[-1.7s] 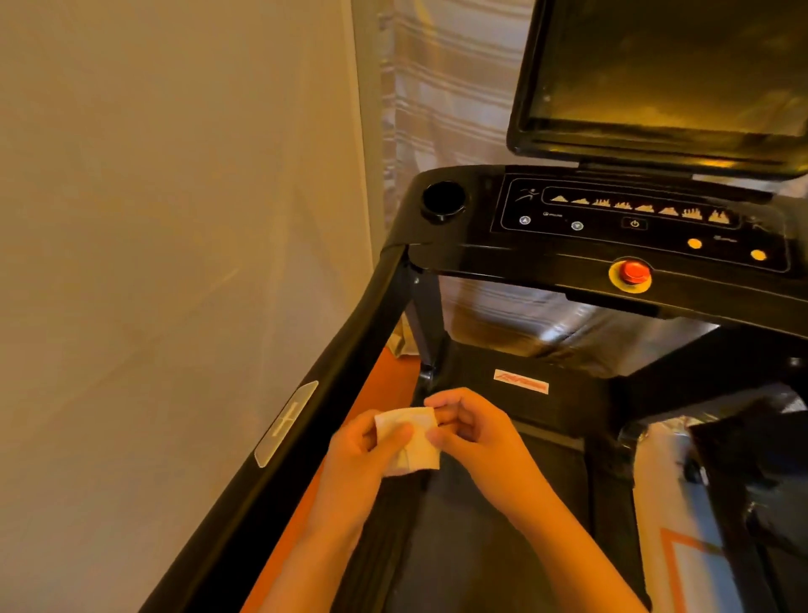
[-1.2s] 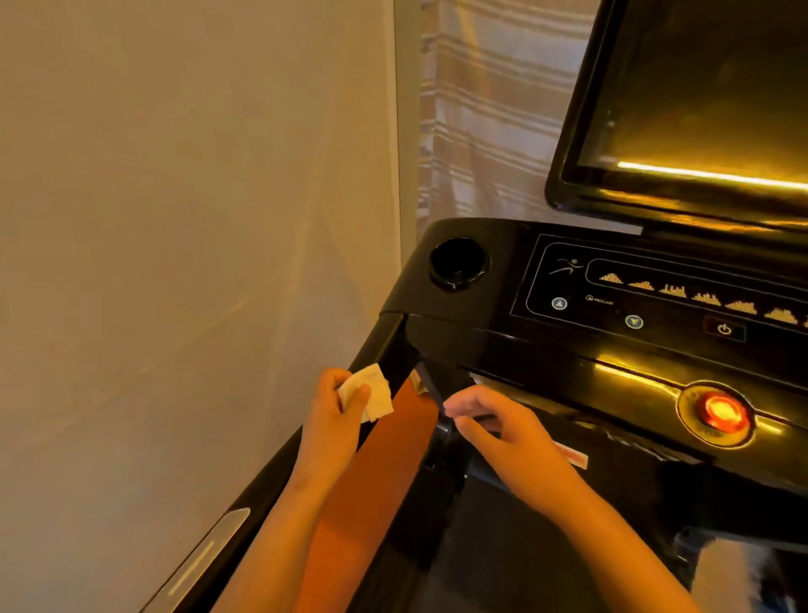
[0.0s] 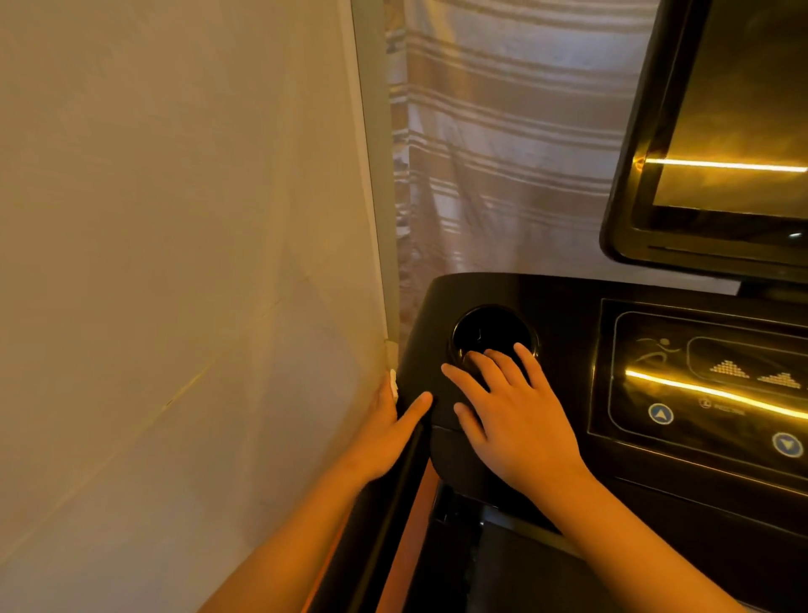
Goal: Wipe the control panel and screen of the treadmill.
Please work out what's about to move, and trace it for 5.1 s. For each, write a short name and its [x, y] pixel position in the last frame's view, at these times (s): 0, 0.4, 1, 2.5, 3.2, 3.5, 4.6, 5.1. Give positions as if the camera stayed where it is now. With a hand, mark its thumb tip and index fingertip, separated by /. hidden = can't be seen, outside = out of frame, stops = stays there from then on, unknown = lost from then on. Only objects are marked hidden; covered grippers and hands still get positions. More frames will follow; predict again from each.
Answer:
folded white wipe: [393, 384] [382, 396] [389, 377] [414, 334] [419, 314] [403, 347] [427, 286] [445, 282]
left hand: [439, 390]/[417, 364] [427, 419]/[410, 374] [422, 381]/[412, 362] [413, 340]/[417, 315] [421, 320]/[424, 296] [402, 353]/[408, 332] [427, 291]/[431, 274] [443, 286]/[450, 262]
right hand: [459, 401]/[454, 366] [458, 401]/[463, 347] [458, 400]/[462, 345] [458, 402]/[460, 350] [458, 402]/[460, 348] [459, 401]/[461, 348] [459, 374]/[486, 314] [461, 375]/[485, 316]

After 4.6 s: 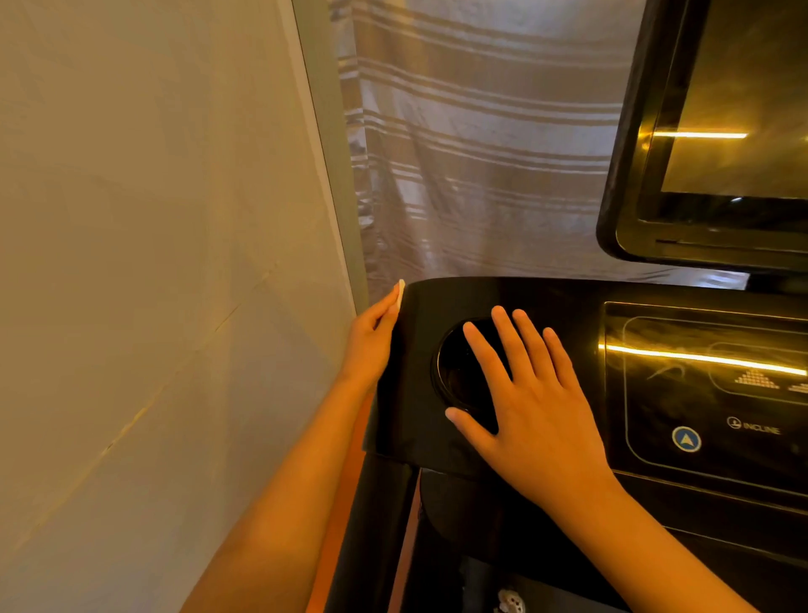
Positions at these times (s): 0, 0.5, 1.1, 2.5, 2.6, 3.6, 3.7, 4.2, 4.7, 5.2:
folded white wipe: [400, 294] [422, 291] [422, 308] [387, 411] [401, 402] [435, 483] [422, 478] [447, 516] [524, 537] [466, 489]
left hand: [401, 301]/[404, 280] [421, 297]/[426, 267] [421, 328]/[422, 288] [414, 445]/[383, 383] [438, 440]/[398, 373] [508, 600]/[454, 477] [495, 584]/[439, 466] [464, 570]/[454, 495] [408, 484]/[401, 432] [403, 488]/[400, 438]
right hand: [450, 405]/[474, 328] [452, 406]/[473, 331] [452, 405]/[471, 330] [455, 405]/[472, 333] [453, 406]/[470, 333] [465, 409]/[472, 342] [475, 415]/[473, 360] [479, 557]/[441, 499] outside/[510, 516] [435, 564]/[458, 470]

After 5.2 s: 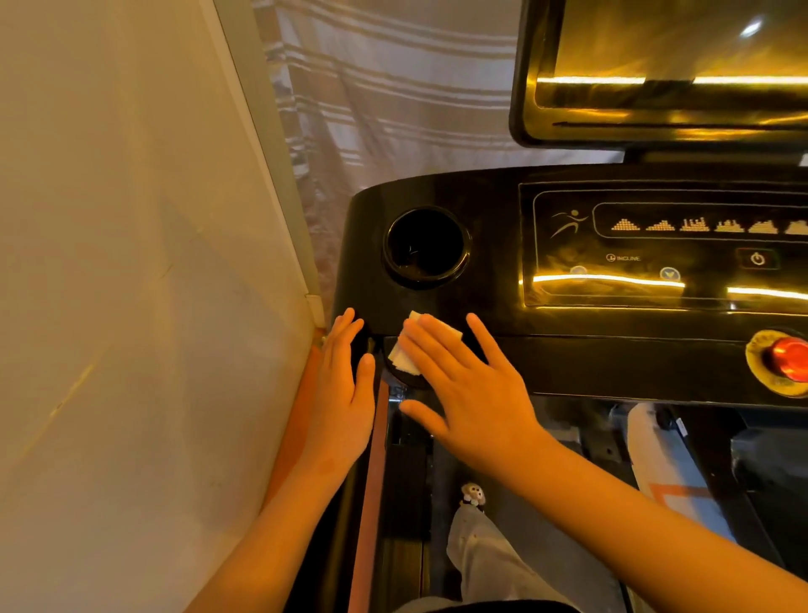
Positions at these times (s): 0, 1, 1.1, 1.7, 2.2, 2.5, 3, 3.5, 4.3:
folded white wipe: [420, 344] [364, 283] [373, 296] [484, 260] [487, 229] [471, 200] [412, 185] [365, 230] [383, 194]
left hand: [369, 351]/[361, 314] [343, 352]/[338, 321] [343, 352]/[337, 323] [386, 254]/[369, 220] [407, 244]/[384, 208] [384, 261]/[354, 234] [395, 268]/[348, 238] [386, 263]/[333, 244] [381, 269]/[337, 250]
right hand: [402, 400]/[413, 334] [340, 312]/[345, 258] [355, 322]/[360, 275] [439, 299]/[471, 250] [453, 271]/[463, 217] [461, 247]/[437, 186] [422, 230]/[383, 201] [363, 257]/[350, 271] [386, 207]/[364, 192]

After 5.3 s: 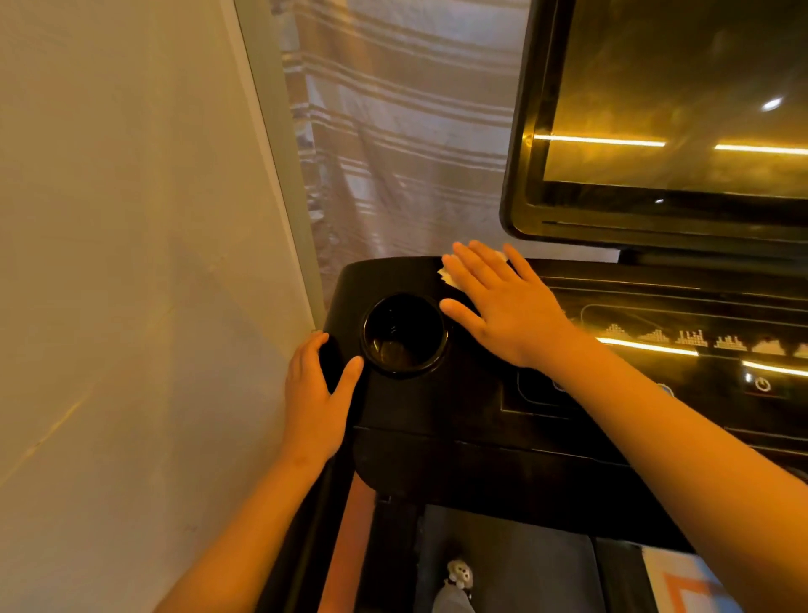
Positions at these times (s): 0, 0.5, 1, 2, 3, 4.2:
folded white wipe: [466, 270] [489, 311] [491, 452] [470, 483] [678, 503] [539, 402]
left hand: [357, 357]/[326, 331] [355, 357]/[326, 329] [365, 373]/[344, 337] [345, 394]/[330, 363] [442, 416]/[427, 364] [420, 403]/[416, 361]
right hand: [446, 300]/[444, 251] [476, 342]/[468, 285] [466, 519]/[472, 438] [434, 549]/[450, 464] [603, 539]/[654, 470] [505, 435]/[527, 370]

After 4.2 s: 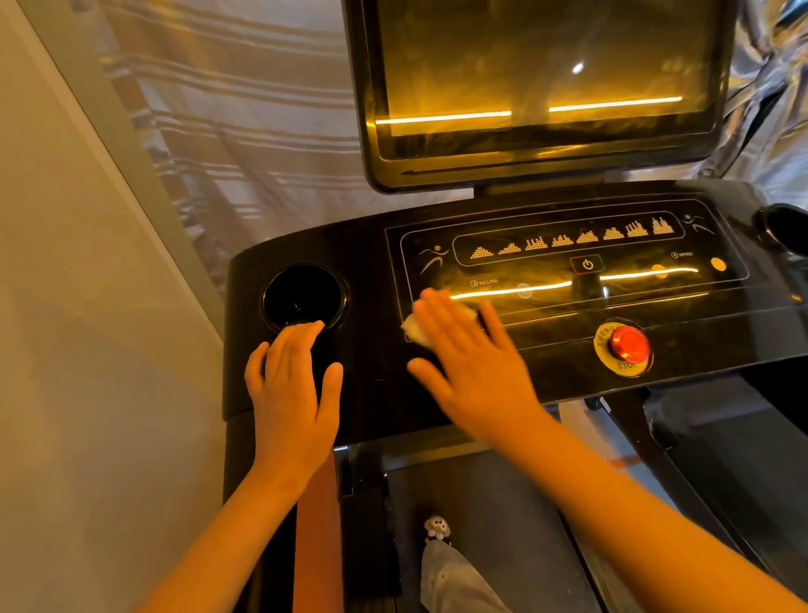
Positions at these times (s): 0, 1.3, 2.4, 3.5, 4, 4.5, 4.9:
folded white wipe: [433, 324] [405, 221] [563, 202] [549, 261] [474, 321] [489, 342] [529, 352]
left hand: [332, 356]/[321, 323] [328, 357]/[326, 325] [422, 332]/[400, 301] [412, 338]/[377, 304] [406, 340]/[377, 307] [403, 341]/[378, 309] [415, 341]/[381, 312]
right hand: [412, 358]/[419, 302] [374, 248]/[392, 199] [540, 222]/[558, 182] [537, 281]/[534, 233] [471, 356]/[470, 305] [461, 395]/[479, 327] [490, 401]/[517, 336]

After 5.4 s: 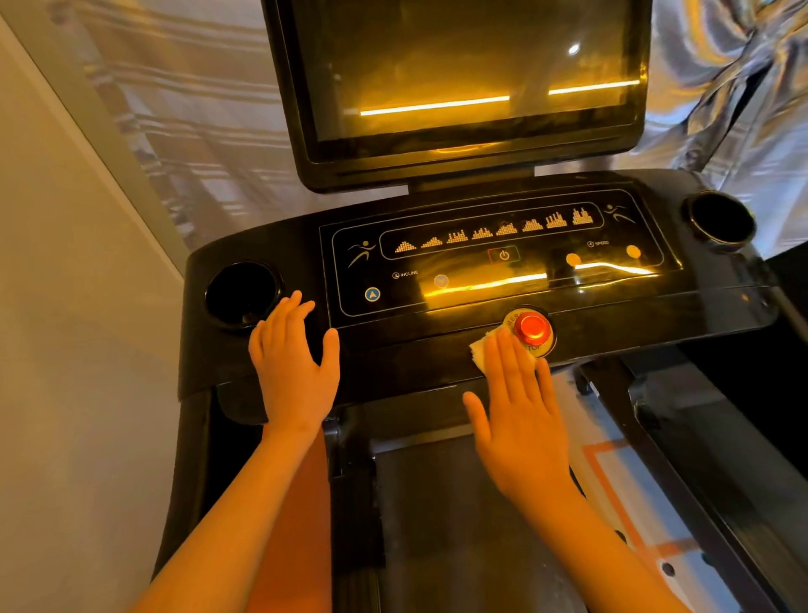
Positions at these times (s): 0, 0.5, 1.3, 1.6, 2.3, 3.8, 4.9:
folded white wipe: [496, 351] [508, 331] [528, 298] [521, 269] [587, 271] [560, 350] [604, 311]
left hand: [329, 328]/[311, 303] [341, 330]/[335, 304] [445, 290]/[420, 269] [442, 292]/[415, 272] [437, 289]/[411, 272] [445, 293]/[412, 273] [519, 292]/[495, 260]
right hand: [466, 389]/[492, 338] [433, 332]/[470, 286] [534, 316]/[523, 274] [540, 282]/[504, 246] [609, 289]/[579, 250] [548, 382]/[556, 334] [606, 337]/[593, 294]

